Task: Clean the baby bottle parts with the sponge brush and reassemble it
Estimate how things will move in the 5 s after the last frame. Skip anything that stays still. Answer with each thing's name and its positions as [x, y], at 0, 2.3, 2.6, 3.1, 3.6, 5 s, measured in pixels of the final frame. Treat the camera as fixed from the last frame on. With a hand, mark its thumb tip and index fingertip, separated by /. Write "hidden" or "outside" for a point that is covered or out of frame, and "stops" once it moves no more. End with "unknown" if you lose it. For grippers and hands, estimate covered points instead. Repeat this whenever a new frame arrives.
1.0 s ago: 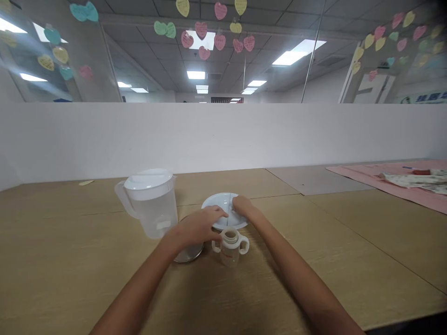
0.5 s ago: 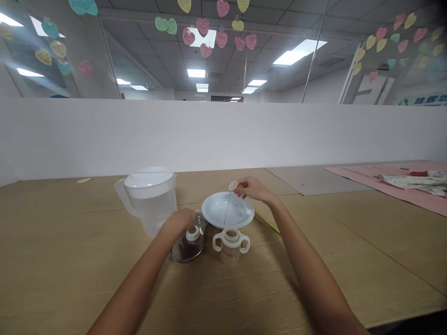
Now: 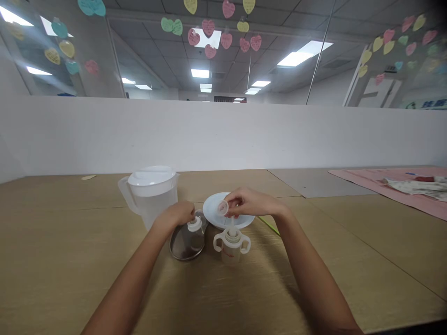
white bottle collar ring: [194, 223] [213, 187] [224, 193] [230, 197] [241, 186] [232, 235]
left hand: [192, 219]/[191, 224] [203, 185]/[200, 186] [217, 191]/[216, 191] [223, 194]/[225, 197] [227, 195]/[228, 185] [239, 248]/[227, 224]
right hand: [226, 216]/[225, 218] [213, 222]/[210, 220] [212, 197]/[209, 172] [218, 193]/[216, 179] [233, 184]/[235, 186] [230, 226]/[224, 220]

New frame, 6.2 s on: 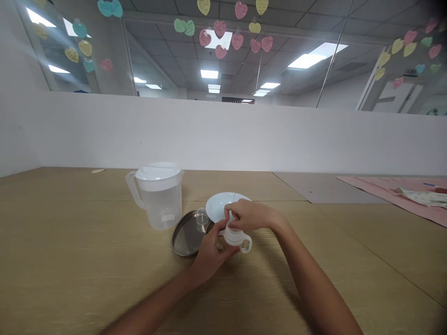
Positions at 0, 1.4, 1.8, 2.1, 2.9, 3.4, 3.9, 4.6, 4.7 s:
clear bottle cap: [202, 221] [199, 220] [206, 214] [210, 210] [233, 225] [233, 223] [232, 227] [235, 223] [235, 222]
left hand: [240, 247]/[231, 223] [204, 224]/[201, 211] [207, 223]/[206, 219] [210, 223]/[202, 210] [236, 244]/[234, 229] [237, 244]/[233, 227] [236, 246]/[231, 225] [237, 250]/[233, 224] [237, 251]/[235, 226]
right hand: [235, 225]/[230, 223] [227, 217]/[232, 220] [215, 221]/[197, 205] [216, 220]/[208, 202] [242, 238]/[229, 220] [241, 239]/[227, 222] [240, 245]/[223, 223] [233, 237]/[222, 216] [233, 236]/[225, 220]

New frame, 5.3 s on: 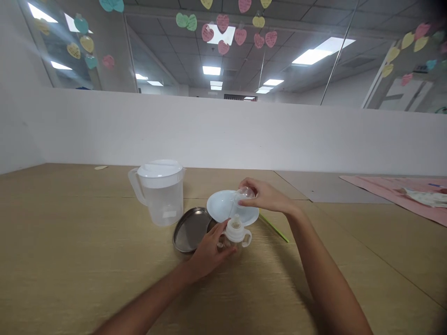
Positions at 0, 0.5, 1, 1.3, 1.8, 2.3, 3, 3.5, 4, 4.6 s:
white bottle collar ring: [235, 229] [235, 229] [236, 231] [237, 227] [243, 205] [250, 200] [233, 211] [233, 209] [247, 203] [247, 213]
clear bottle cap: [244, 195] [235, 209] stops
left hand: [238, 249]/[234, 221] [237, 249]/[234, 222] [237, 248]/[235, 225] [237, 248]/[233, 219] [237, 250]/[231, 220] [235, 250]/[231, 220] [230, 241]/[233, 224] stops
right hand: [241, 203]/[240, 192] [235, 209]/[235, 205] [246, 238]/[227, 228] [233, 220]/[242, 220] [248, 196]/[244, 195] [249, 190]/[248, 192] [233, 203]/[239, 209] [234, 200]/[235, 202] [242, 195]/[236, 194] [226, 204]/[228, 211]

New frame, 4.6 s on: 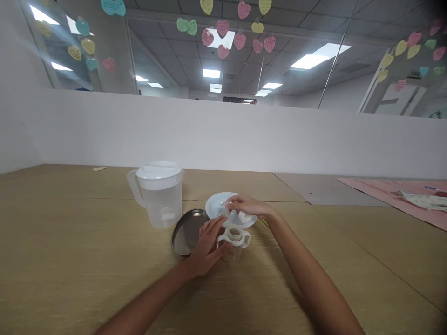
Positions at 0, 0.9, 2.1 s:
white bottle collar ring: [245, 216] [249, 199] [211, 226]
left hand: [229, 245]/[228, 219] [223, 238]/[221, 217] [218, 232]/[212, 218]
right hand: [225, 207]/[227, 214] [248, 189]/[237, 189] [231, 194]/[235, 196]

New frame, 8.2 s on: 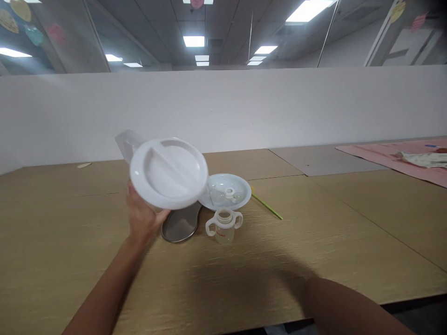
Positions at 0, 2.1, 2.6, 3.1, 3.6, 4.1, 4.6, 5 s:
clear straw with round disc: [211, 194] [211, 194] [211, 194] [211, 194] [214, 193] [215, 193] [215, 184] [214, 172]
yellow sponge brush with green handle: [265, 204] [265, 204] [265, 204] [265, 204] [253, 192] [253, 192] [254, 186] [257, 174]

